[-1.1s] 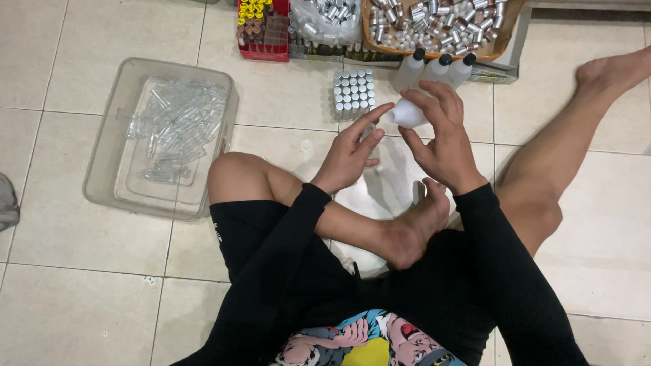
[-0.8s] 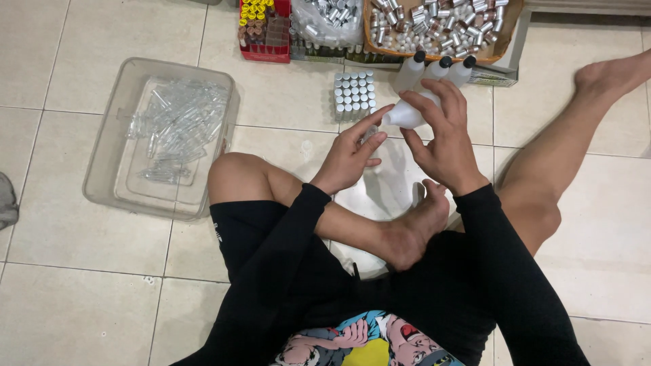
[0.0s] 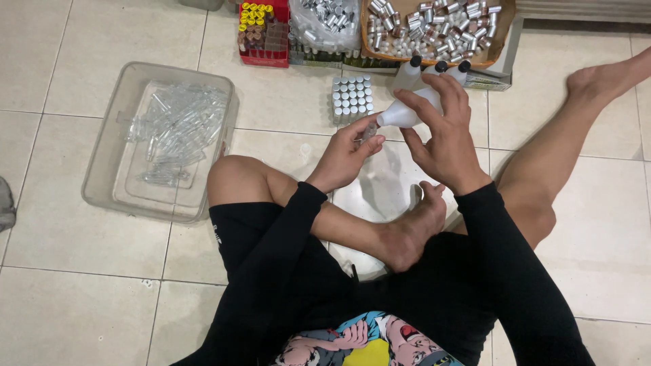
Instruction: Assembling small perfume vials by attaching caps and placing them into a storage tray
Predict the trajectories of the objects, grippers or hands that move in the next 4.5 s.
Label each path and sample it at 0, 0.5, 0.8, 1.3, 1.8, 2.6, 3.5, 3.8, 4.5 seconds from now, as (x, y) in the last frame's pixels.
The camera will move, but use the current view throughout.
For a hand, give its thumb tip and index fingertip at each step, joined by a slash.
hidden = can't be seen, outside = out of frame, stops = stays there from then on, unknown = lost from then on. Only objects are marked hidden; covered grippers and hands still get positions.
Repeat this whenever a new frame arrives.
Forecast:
right hand: (402, 125)/(396, 92) (405, 124)/(396, 92) (409, 124)/(398, 93) stops

